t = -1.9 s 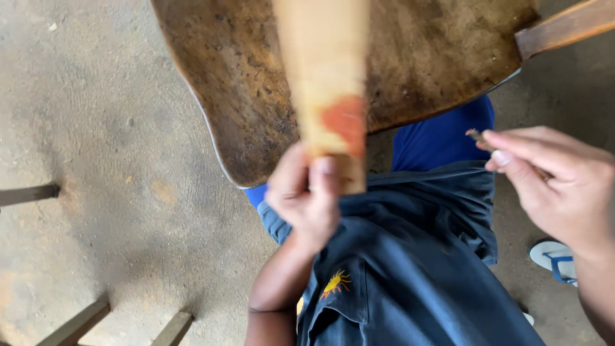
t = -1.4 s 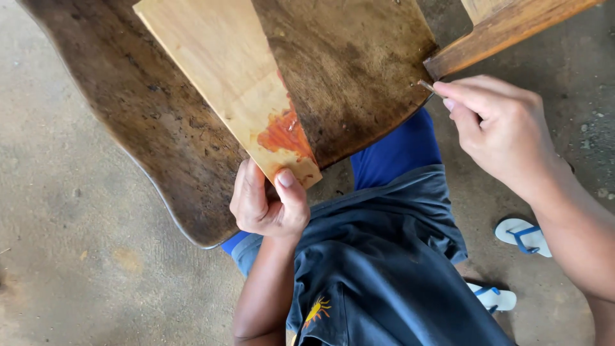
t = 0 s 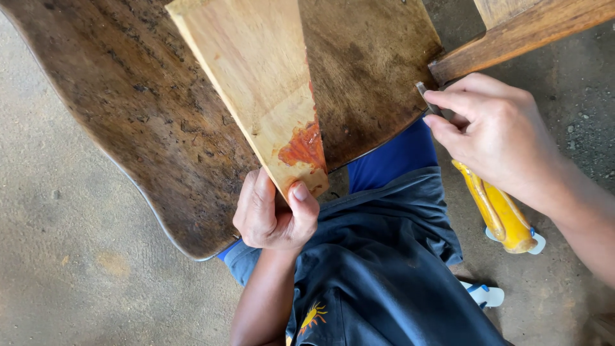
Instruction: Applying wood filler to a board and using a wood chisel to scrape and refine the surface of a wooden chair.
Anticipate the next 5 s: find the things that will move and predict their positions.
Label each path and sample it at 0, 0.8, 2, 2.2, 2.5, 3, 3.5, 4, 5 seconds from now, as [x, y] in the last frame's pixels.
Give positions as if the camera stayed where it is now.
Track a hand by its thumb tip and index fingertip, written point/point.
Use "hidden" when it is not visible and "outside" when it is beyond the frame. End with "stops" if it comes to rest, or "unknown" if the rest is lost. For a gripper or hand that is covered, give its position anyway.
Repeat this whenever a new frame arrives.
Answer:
small wooden board with red filler: [261, 79] [261, 83] outside outside outside outside outside outside [411, 294]
yellow-handled wood chisel: [478, 185] [529, 180] [461, 130] [441, 156] [417, 198] [346, 269] [340, 263] [360, 245] [454, 133]
varnished wooden chair: [356, 58] [356, 58] [287, 91] [258, 101] [230, 132] [145, 159] [159, 112] [203, 149] [300, 161]
left hand: [297, 187]/[280, 163] [297, 188]/[273, 161] [40, 292]/[41, 273] outside outside outside outside outside/[7, 338] [427, 345]/[418, 326]
right hand: [430, 117]/[425, 93] [468, 137]/[457, 110] [456, 86]/[461, 83] [432, 114]/[439, 115] [408, 153]/[420, 160] [336, 222]/[337, 229] [334, 219]/[336, 221] [341, 207]/[355, 216] [443, 93]/[443, 80]

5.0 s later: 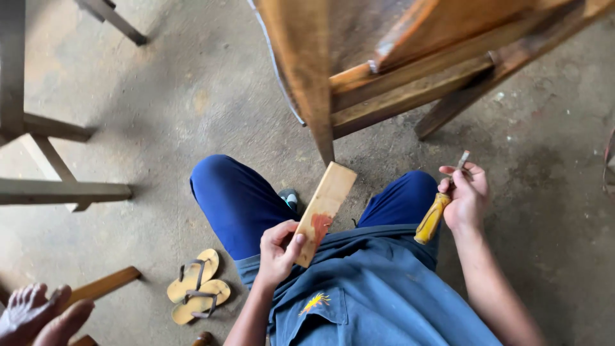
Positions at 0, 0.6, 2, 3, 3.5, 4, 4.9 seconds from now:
small wooden board with red filler: [324, 210] [441, 123] [432, 127] [421, 161] [434, 179] [436, 180] [410, 199]
yellow-handled wood chisel: [440, 203] [478, 162] [464, 183] [420, 114] [469, 107] [468, 103] [416, 163]
left hand: [303, 232]/[307, 234] [412, 149]/[412, 150] [403, 148]/[408, 149] [406, 167]/[405, 175] [410, 189]/[391, 190] [410, 191]/[392, 192] [415, 195]/[395, 197]
right hand: [457, 172]/[464, 166] [478, 171]/[480, 161] [446, 162]/[443, 155] [433, 123]/[424, 113] [406, 104]/[390, 97] [405, 97]/[386, 96] [377, 111]/[376, 96]

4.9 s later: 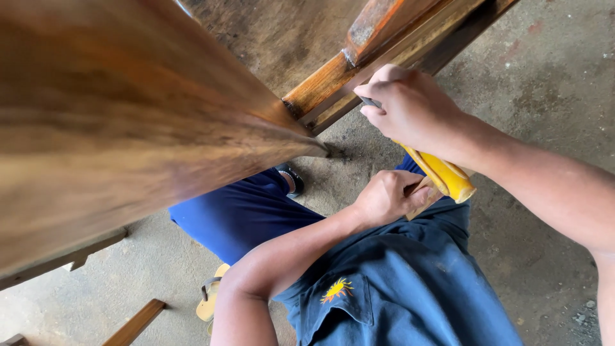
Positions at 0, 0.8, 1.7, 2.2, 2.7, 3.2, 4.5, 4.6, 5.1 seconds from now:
small wooden board with red filler: [426, 197] [438, 185] [445, 161] [444, 128] [420, 130] [445, 168] [417, 202] [416, 203] [446, 182]
yellow-handled wood chisel: [426, 161] [439, 152] [477, 145] [537, 182] [571, 201] [471, 48] [416, 166] [412, 166] [410, 168]
left hand: [430, 193]/[407, 198] [427, 193]/[405, 198] [425, 184]/[407, 186] [412, 158]/[413, 158] [398, 149]/[392, 169] [421, 177]/[408, 190] [426, 185]/[422, 190] [426, 189]/[425, 189] [434, 193]/[415, 195]
right hand: [364, 108]/[359, 88] [367, 106]/[365, 95] [409, 103]/[400, 82] [502, 134]/[505, 110] [466, 161]/[457, 150] [401, 84]/[364, 83] [376, 110]/[367, 93] [371, 113]/[363, 93] [373, 117]/[363, 100]

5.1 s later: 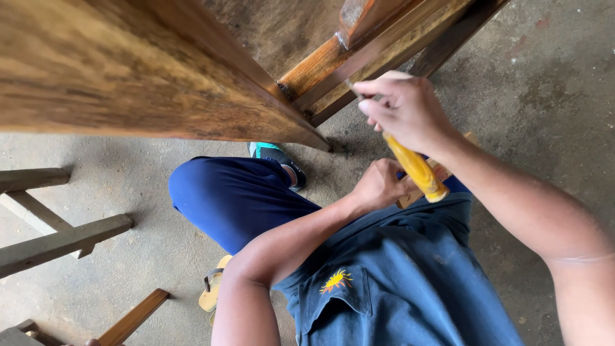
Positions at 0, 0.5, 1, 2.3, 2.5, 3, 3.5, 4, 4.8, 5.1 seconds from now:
small wooden board with red filler: [440, 171] [441, 172] [463, 149] [450, 112] [445, 111] [440, 128] [440, 127] [442, 126] [438, 114] [436, 110]
yellow-handled wood chisel: [402, 154] [399, 152] [400, 164] [490, 228] [484, 239] [450, 149] [453, 162] [467, 163] [466, 139] [496, 175]
left hand: [428, 181]/[410, 185] [428, 178]/[412, 182] [425, 178]/[409, 182] [420, 147]/[418, 139] [419, 145]/[417, 139] [418, 140]/[424, 144] [416, 139]/[417, 155] [421, 141]/[421, 150] [409, 136]/[412, 134] [408, 135]/[410, 133]
right hand: [365, 103]/[356, 87] [360, 102]/[351, 87] [358, 106]/[347, 93] [449, 160]/[445, 143] [441, 170]/[436, 156] [451, 161]/[448, 150] [456, 176]/[453, 164] [472, 175]/[466, 162] [471, 148]/[459, 137] [460, 146]/[449, 138]

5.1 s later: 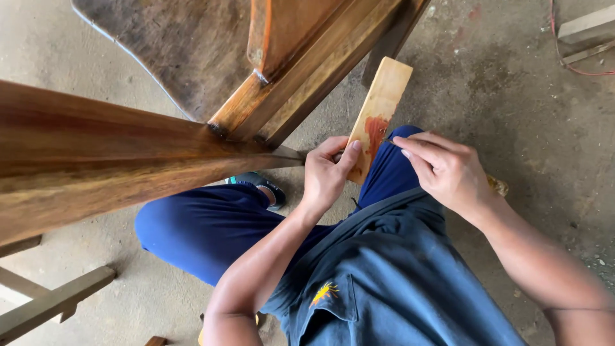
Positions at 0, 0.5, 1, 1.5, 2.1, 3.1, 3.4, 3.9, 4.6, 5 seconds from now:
small wooden board with red filler: [378, 115] [381, 122] [377, 116] [377, 115] [388, 127] [387, 128] [391, 129] [392, 131] [391, 134] [368, 122]
yellow-handled wood chisel: [437, 169] [427, 172] [396, 143] [483, 177] [486, 40] [492, 19] [423, 76] [416, 72] [429, 67] [418, 71]
left hand: [357, 142]/[359, 140] [357, 145]/[363, 146] [357, 144]/[359, 142] [359, 143]/[360, 140] [368, 152]/[368, 158] [367, 152]/[367, 160] [370, 155]/[370, 162] [371, 156]/[369, 164] [372, 157]/[369, 166] [351, 141]/[350, 163]
right hand: [401, 147]/[390, 141] [395, 152]/[387, 147] [405, 148]/[394, 143] [398, 147]/[386, 145] [394, 22]/[377, 11] [397, 17]/[397, 19] [380, 33]/[382, 25] [370, 30]/[364, 29] [375, 27]/[370, 20] [396, 76]/[387, 59]

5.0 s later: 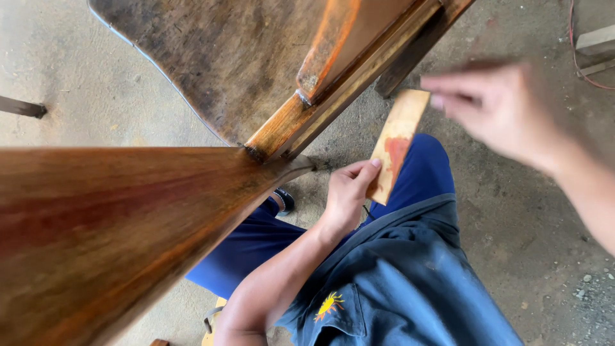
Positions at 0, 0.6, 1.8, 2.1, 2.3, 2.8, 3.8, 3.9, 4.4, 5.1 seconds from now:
small wooden board with red filler: [397, 142] [400, 147] [409, 156] [410, 159] [418, 155] [438, 179] [379, 293] [355, 297] [12, 199] outside
yellow-handled wood chisel: [459, 97] [417, 64] [482, 40] [486, 165] [432, 198] [419, 205] [400, 210] [391, 209] [359, 232] [225, 291]
varnished wooden chair: [281, 86] [281, 86] [281, 86] [281, 86] [281, 86] [281, 86] [313, 115] [247, 115] [35, 163] [279, 83]
left hand: [378, 161]/[377, 183] [380, 163]/[373, 186] [389, 173]/[388, 185] [392, 175]/[388, 178] [397, 173]/[387, 182] [406, 216]/[389, 210] [323, 339]/[320, 316] [298, 334]/[291, 309] outside/[29, 225] [67, 11]/[90, 20]
right hand: [434, 100]/[426, 82] [437, 76]/[422, 68] [495, 60]/[481, 40] [489, 121]/[494, 112] [429, 163]/[428, 154] [407, 179]/[403, 171] [384, 192]/[380, 182] [375, 193]/[372, 184] [345, 212]/[343, 213] [226, 249]/[244, 247]

